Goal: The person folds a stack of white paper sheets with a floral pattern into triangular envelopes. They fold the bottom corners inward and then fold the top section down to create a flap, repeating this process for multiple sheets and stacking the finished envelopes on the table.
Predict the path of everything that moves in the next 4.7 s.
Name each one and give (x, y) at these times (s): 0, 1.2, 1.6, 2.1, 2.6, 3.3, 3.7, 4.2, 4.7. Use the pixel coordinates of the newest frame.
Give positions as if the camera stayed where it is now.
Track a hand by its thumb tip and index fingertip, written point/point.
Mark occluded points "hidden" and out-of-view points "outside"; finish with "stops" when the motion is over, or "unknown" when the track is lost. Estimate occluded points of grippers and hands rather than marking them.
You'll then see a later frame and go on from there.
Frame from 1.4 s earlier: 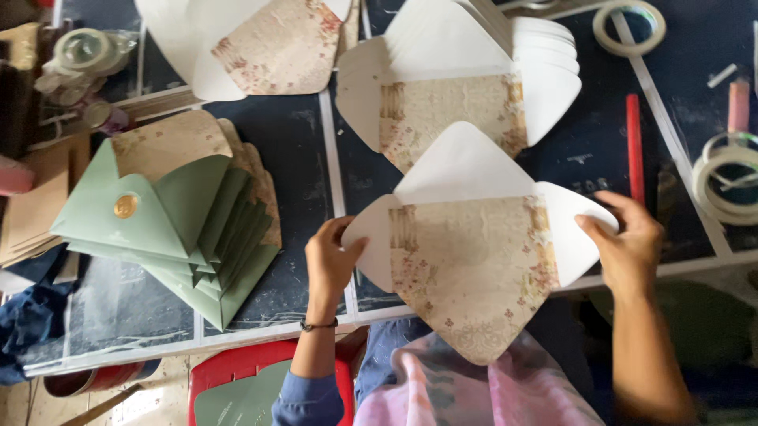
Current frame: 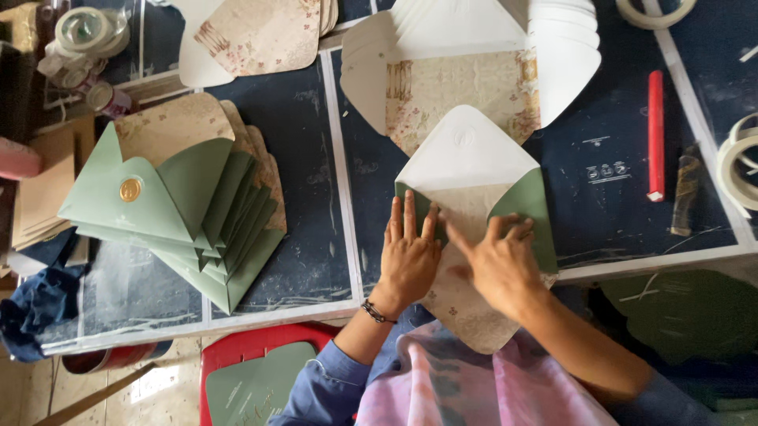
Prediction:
green envelope with floral lining: (471, 231) (472, 241) (472, 243) (478, 247) (147, 125) (140, 177) stops
green envelope with floral lining: (464, 83) (464, 83) (464, 83) (464, 83) (464, 83) (460, 93) (468, 171) (468, 227) (467, 227)
left hand: (440, 246)/(433, 206) (469, 233)/(479, 191) (450, 223)/(416, 179) (454, 236)/(442, 183) (148, 194)/(133, 209) (128, 222)/(68, 234) (352, 173)/(342, 143) (406, 193)/(385, 179) (407, 196)/(387, 182)
right hand: (454, 268)/(447, 214) (475, 206)/(475, 179) (488, 214)/(507, 171) (522, 204)/(534, 167) (561, 188)/(554, 179) (552, 97)/(550, 112) (567, 178)/(565, 199) (561, 204)/(566, 198) (524, 183)/(534, 167)

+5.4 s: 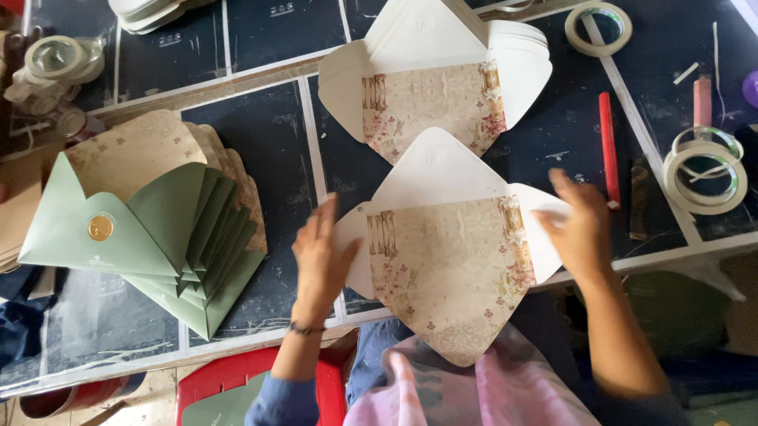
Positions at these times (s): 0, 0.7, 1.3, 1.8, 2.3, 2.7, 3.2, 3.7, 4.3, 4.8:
green envelope with floral lining: (449, 246) (450, 246) (448, 247) (453, 259) (453, 262) (452, 262) (204, 137) (138, 185) stops
green envelope with floral lining: (432, 97) (432, 97) (432, 97) (432, 97) (432, 97) (432, 97) (432, 97) (432, 97) (443, 213) (452, 246)
left hand: (358, 239)/(332, 196) (429, 266)/(408, 223) (416, 265)/(404, 221) (452, 247)/(458, 203) (454, 248)/(451, 205) (433, 253)/(412, 199) (183, 216)/(178, 217) (120, 248)/(45, 276) (384, 203)/(370, 171) (384, 217)/(371, 198)
right hand: (536, 214)/(554, 174) (469, 249)/(484, 216) (432, 296)/(427, 245) (434, 296)/(432, 251) (442, 234)/(451, 196) (473, 233)/(490, 190) (550, 193)/(532, 187) (528, 124)/(530, 130) (546, 231)/(546, 254) (507, 200)/(517, 175)

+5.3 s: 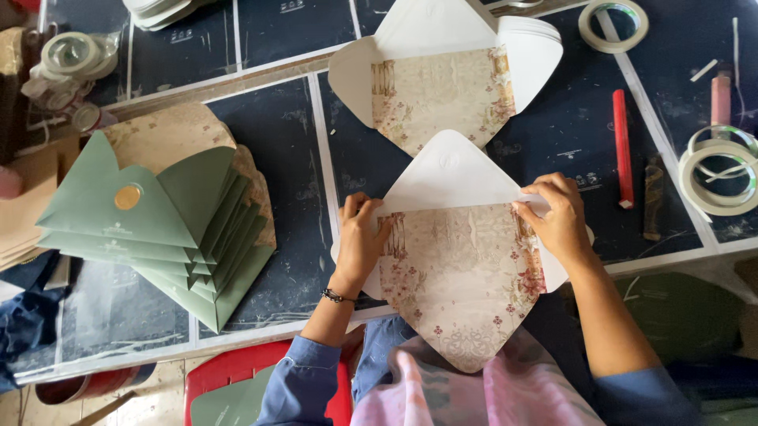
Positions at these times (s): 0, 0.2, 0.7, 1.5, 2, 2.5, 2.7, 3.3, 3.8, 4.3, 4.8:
green envelope with floral lining: (459, 250) (460, 250) (454, 252) (450, 255) (454, 252) (453, 258) (454, 264) (455, 268) (454, 267) (325, 127) (192, 174)
left hand: (391, 224)/(382, 204) (387, 224)/(384, 207) (358, 250)/(353, 229) (427, 274)/(411, 231) (426, 275)/(411, 232) (422, 208)/(408, 179) (440, 265)/(459, 208) (445, 256)/(444, 211) (429, 256)/(412, 204) (276, 185)/(271, 192) (221, 195)/(172, 186)
right hand: (516, 204)/(523, 193) (518, 205)/(523, 197) (545, 233)/(551, 221) (474, 256)/(492, 228) (462, 276)/(461, 238) (437, 310)/(427, 258) (436, 310)/(427, 259) (431, 251)/(443, 202) (473, 243)/(490, 198) (549, 211)/(534, 194) (534, 212)/(527, 195)

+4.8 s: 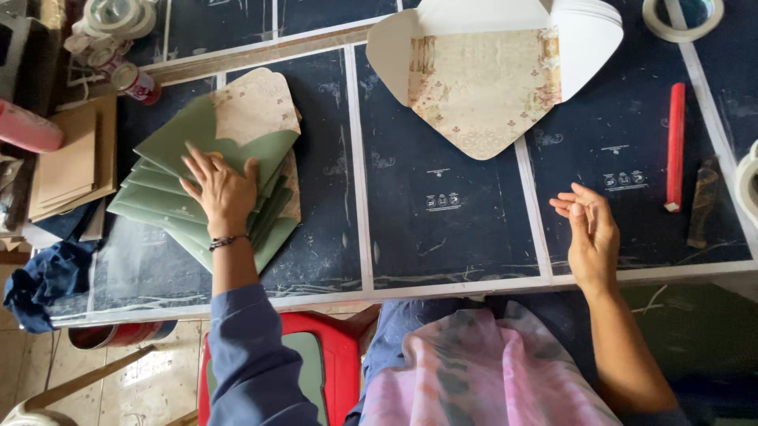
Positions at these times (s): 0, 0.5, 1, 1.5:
green envelope with floral lining: (227, 140) (228, 138) (190, 184) (170, 178)
left hand: (255, 163)/(208, 150) (290, 169)/(255, 139) (260, 209)/(216, 184) (237, 202)/(167, 174)
right hand: (578, 206)/(572, 188) (574, 205)/(568, 190) (558, 206)/(559, 191) (578, 94)/(588, 93)

